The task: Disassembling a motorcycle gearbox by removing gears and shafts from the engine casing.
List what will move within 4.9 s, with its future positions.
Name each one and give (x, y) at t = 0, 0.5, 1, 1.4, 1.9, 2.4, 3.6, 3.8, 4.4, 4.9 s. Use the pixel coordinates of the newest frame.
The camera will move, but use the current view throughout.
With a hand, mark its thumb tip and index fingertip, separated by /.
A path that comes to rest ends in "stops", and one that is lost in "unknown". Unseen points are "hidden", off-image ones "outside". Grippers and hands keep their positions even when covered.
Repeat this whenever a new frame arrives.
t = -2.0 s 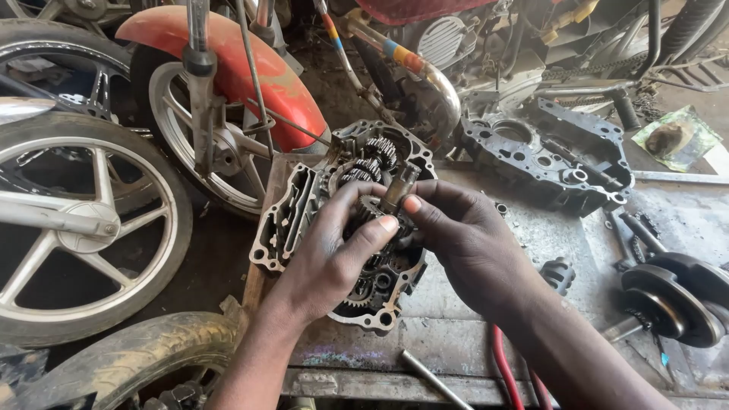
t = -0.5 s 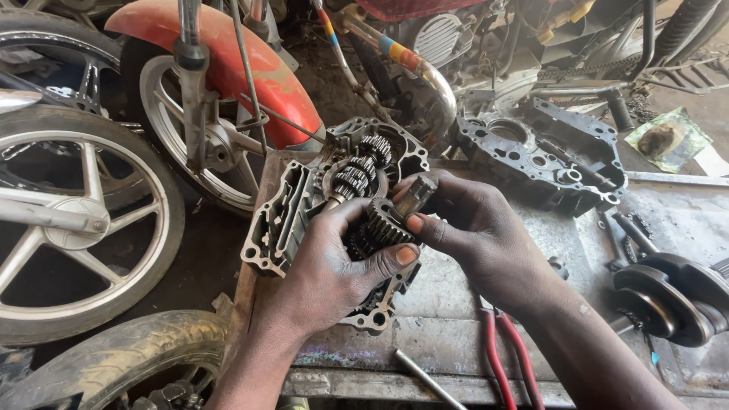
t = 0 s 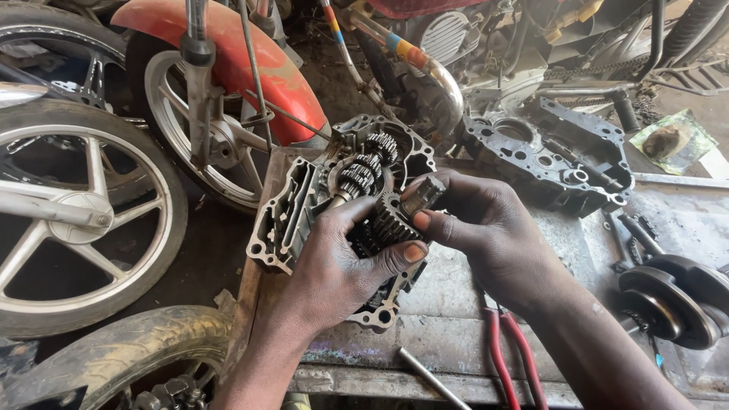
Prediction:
short transmission shaft with large gears: (387, 225) (392, 225) (391, 229) (382, 215) (376, 214) (354, 203) (349, 201) (355, 205) (359, 199) (363, 201)
left hand: (425, 247)/(410, 231) (413, 251)/(407, 212) (417, 248)/(407, 225) (408, 231)/(411, 190) (396, 222)/(384, 193) (344, 166)/(339, 156) (307, 192)/(365, 173) (313, 191)/(368, 174) (316, 187)/(367, 167) (325, 187)/(348, 176)
right hand: (412, 219)/(398, 207) (415, 222)/(396, 202) (410, 223)/(392, 209) (415, 204)/(414, 211) (407, 227)/(398, 201) (376, 289)/(379, 177) (360, 251)/(388, 179) (363, 254)/(386, 173) (370, 251)/(394, 172) (374, 256)/(393, 182)

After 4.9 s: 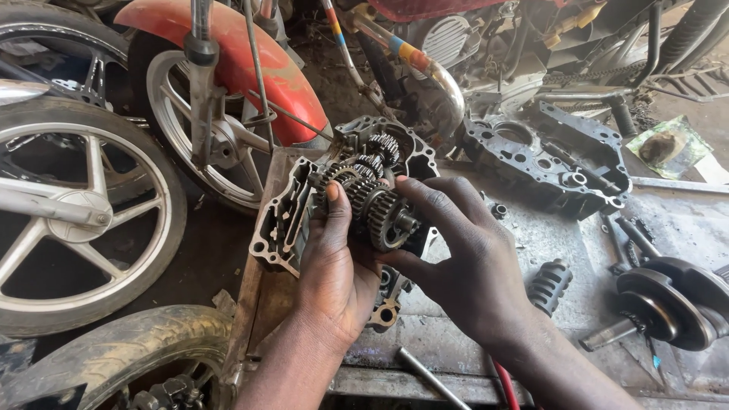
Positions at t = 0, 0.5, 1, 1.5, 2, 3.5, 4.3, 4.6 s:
short transmission shaft with large gears: (368, 202) (362, 192) (298, 186) (274, 193) (263, 194) (266, 209) stops
long transmission shaft with small gears: (370, 163) (370, 163) (370, 163) (370, 163) (370, 163) (346, 182) (348, 180) (350, 175)
left hand: (331, 187)/(352, 177) (388, 208)/(358, 176) (245, 155)/(292, 144) (206, 161)/(274, 146) (219, 166)/(235, 162) (230, 175)/(244, 177) stops
right hand: (378, 256)/(398, 183) (369, 259)/(418, 206) (424, 191)/(412, 176) (389, 221)/(380, 214) (386, 164)/(384, 147) (357, 223)/(349, 147) (352, 221)/(357, 110) (347, 208)/(371, 132)

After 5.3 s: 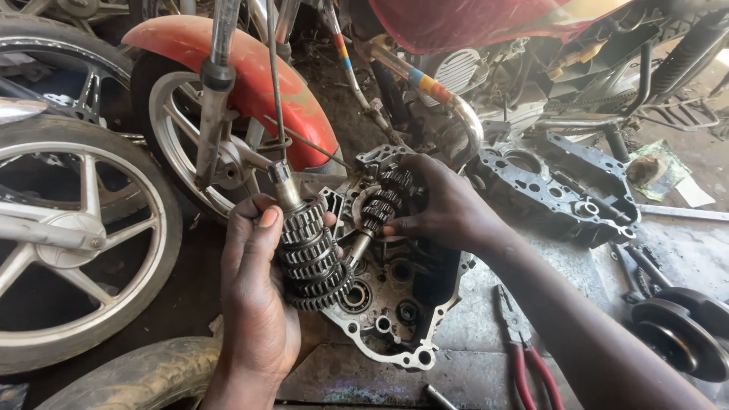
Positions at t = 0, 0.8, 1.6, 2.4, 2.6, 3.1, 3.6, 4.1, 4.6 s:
short transmission shaft with large gears: (309, 248) (393, 268) (410, 249) (484, 191) (487, 195) (484, 190) (429, 224) (360, 272) (363, 272)
long transmission shaft with small gears: (382, 207) (402, 186) (402, 186) (400, 197) (409, 197) (388, 193) (267, 205) (250, 245) (236, 243)
left hand: (271, 216)/(284, 214) (372, 230)/(378, 226) (313, 229)/(305, 224) (414, 225)/(392, 153) (407, 228)/(410, 162) (409, 183)/(397, 161) (260, 150)/(260, 151) (251, 190)/(247, 193) (227, 189)/(230, 188)
right hand: (384, 232)/(399, 161) (393, 348)/(380, 215) (434, 219)/(418, 228) (523, 172)/(489, 174) (523, 175)/(487, 180) (519, 176)/(511, 192) (466, 198)/(438, 207) (366, 239)/(358, 263) (371, 245)/(360, 254)

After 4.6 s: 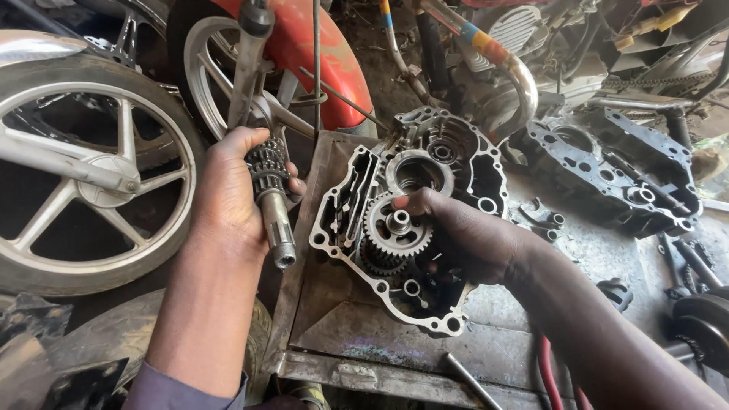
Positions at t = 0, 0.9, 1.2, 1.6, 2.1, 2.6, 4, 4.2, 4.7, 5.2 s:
long transmission shaft with small gears: (271, 188) (290, 196) (296, 202) (290, 201) (297, 200) (291, 201) (388, 226) (392, 222) (438, 206) (439, 141)
left hand: (263, 133)/(266, 134) (284, 145)/(281, 151) (294, 150)/(290, 158) (286, 150)/(282, 155) (288, 149)/(288, 153) (282, 152)/(283, 158) (398, 145)/(410, 147) (398, 155)/(415, 143) (434, 171)/(443, 169) (414, 96)/(425, 155)
right hand: (406, 205)/(392, 215) (395, 212)/(386, 228) (391, 216)/(382, 227) (399, 206)/(398, 209) (397, 208)/(392, 206) (403, 238)/(382, 214) (393, 253)/(405, 130) (410, 233)/(408, 142) (460, 175)/(429, 152) (451, 195)/(421, 107)

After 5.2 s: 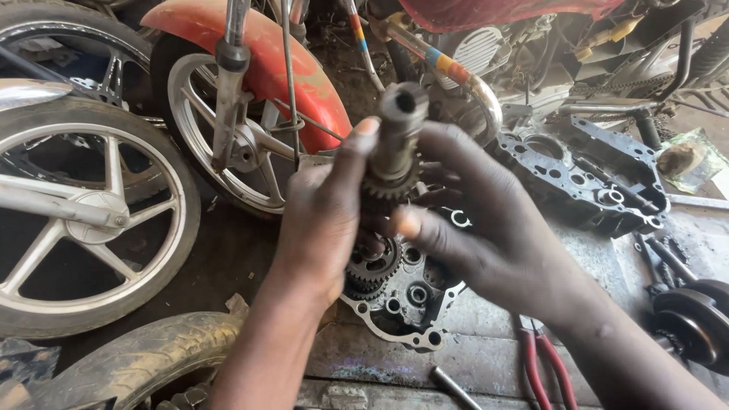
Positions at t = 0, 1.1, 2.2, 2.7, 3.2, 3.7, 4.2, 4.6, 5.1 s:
long transmission shaft with small gears: (393, 171) (463, 198) (488, 226) (511, 221) (517, 236) (513, 231) (448, 221) (465, 210) (492, 194)
open crankcase half with long studs: (401, 245) (384, 239) (393, 238) (403, 243) (416, 242) (403, 227) (387, 224) (382, 227) (389, 246)
left hand: (369, 130)/(389, 181) (329, 177)/(328, 184) (358, 180)/(367, 184) (364, 179)/(308, 152) (386, 170)/(384, 174) (373, 184)/(362, 178) (346, 193)/(315, 188) (340, 197)/(315, 190) (345, 206)/(345, 210)
right hand: (397, 224)/(375, 141) (451, 197)/(428, 193) (475, 236)/(465, 203) (499, 232)/(481, 202) (503, 244)/(493, 208) (513, 242)/(488, 209) (448, 215)/(412, 214) (479, 198)/(435, 205) (508, 178)/(461, 186)

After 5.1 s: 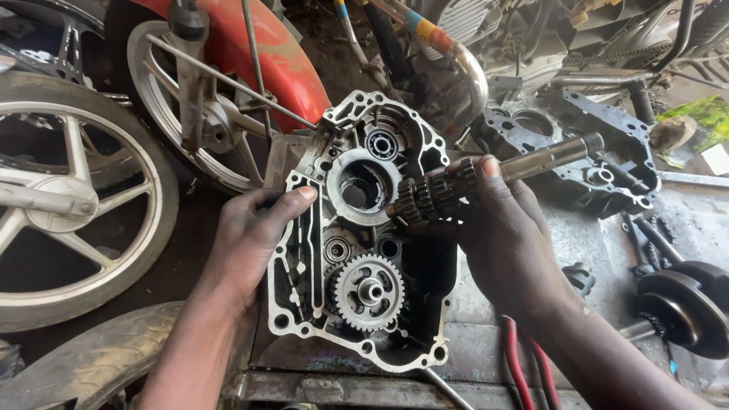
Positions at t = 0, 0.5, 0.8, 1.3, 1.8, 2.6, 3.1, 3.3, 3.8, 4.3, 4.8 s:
small steel gear: hidden hidden hidden hidden hidden hidden (387, 215) (365, 196) (393, 191) stops
left hand: (310, 193)/(316, 196) (312, 193)/(281, 233) (307, 194)/(266, 226) (307, 196)/(322, 221) (420, 291)/(421, 285) (440, 328)/(455, 271) (397, 222)/(414, 194) (359, 190)/(376, 175) (382, 189)/(391, 175) (400, 210)/(395, 181) (401, 214)/(396, 182)
right hand: (487, 161)/(437, 170) (485, 168)/(437, 180) (485, 165)/(445, 173) (475, 167)/(436, 174) (481, 164)/(441, 173) (480, 165)/(438, 174) (489, 158)/(443, 167) (485, 153)/(436, 138) (504, 147)/(448, 121) (517, 148)/(451, 136) (517, 146)/(440, 132)

